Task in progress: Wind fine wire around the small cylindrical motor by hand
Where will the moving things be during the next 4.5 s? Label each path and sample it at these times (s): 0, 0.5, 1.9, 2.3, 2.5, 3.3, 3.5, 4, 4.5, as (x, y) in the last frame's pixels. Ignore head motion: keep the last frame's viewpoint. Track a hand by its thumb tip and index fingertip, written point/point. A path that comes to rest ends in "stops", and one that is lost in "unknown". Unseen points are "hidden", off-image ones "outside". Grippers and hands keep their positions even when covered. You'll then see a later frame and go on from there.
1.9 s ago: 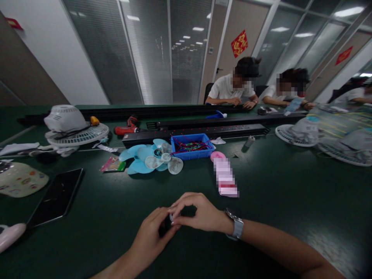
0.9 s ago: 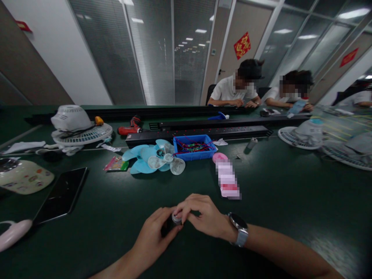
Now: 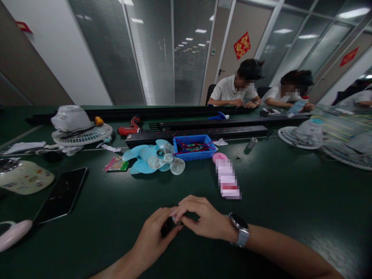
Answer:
right hand: (182, 218)/(175, 223) (184, 208)/(182, 210) (191, 201)/(190, 202) (178, 217)/(177, 219) (177, 218)/(177, 219) (177, 218)/(178, 216) (178, 219)/(177, 213) (179, 220)/(178, 217) (176, 219)/(181, 217)

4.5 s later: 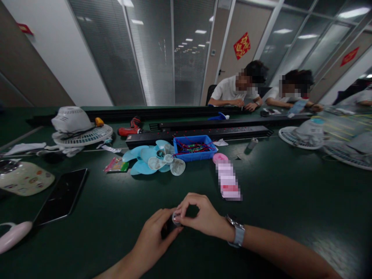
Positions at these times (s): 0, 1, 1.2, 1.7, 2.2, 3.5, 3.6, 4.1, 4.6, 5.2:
right hand: (176, 220)/(181, 218) (177, 220)/(182, 223) (178, 218)/(183, 225) (173, 222)/(182, 221) (178, 219)/(177, 212) (173, 221)/(174, 215) (173, 222)/(174, 218) (176, 223)/(178, 217) (176, 220)/(177, 218) (194, 188)/(194, 187)

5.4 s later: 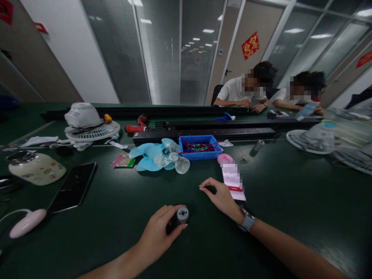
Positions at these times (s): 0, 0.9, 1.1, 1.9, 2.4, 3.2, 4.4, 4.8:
right hand: (202, 188)/(201, 187) (186, 215)/(184, 213) (183, 217)/(182, 217) (183, 215)/(182, 217) (181, 217)/(181, 216) (181, 220)/(181, 213) (180, 219)/(182, 212) (181, 220)/(181, 208)

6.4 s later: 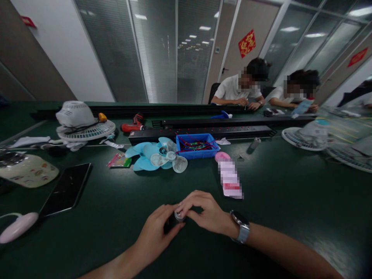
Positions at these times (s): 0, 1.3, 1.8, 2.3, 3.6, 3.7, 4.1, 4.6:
right hand: (181, 213)/(180, 217) (183, 213)/(179, 218) (197, 178)/(196, 179) (198, 182)/(197, 181) (181, 214)/(184, 220) (180, 215)/(184, 220) (178, 215)/(187, 217) (176, 217)/(188, 214)

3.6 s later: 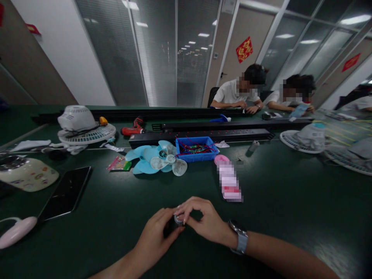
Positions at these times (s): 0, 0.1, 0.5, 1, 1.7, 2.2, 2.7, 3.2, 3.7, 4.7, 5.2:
right hand: (180, 218)/(183, 223) (180, 218)/(183, 224) (177, 219)/(187, 221) (176, 220)/(188, 217) (180, 222)/(187, 223) (178, 220)/(188, 221) (176, 220)/(189, 220) (176, 218)/(190, 223) (179, 219)/(191, 225) (174, 224)/(192, 224) (173, 220)/(191, 223)

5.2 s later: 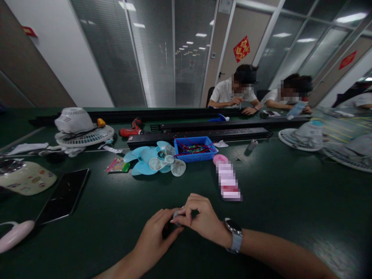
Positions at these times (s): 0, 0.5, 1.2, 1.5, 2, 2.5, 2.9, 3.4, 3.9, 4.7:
right hand: (172, 221)/(189, 224) (178, 224)/(182, 219) (177, 220)/(192, 223) (175, 221)/(190, 223) (175, 222)/(177, 221) (182, 216)/(183, 224) (178, 219)/(188, 226) (175, 222)/(181, 222) (175, 221)/(187, 222) (194, 185)/(197, 184)

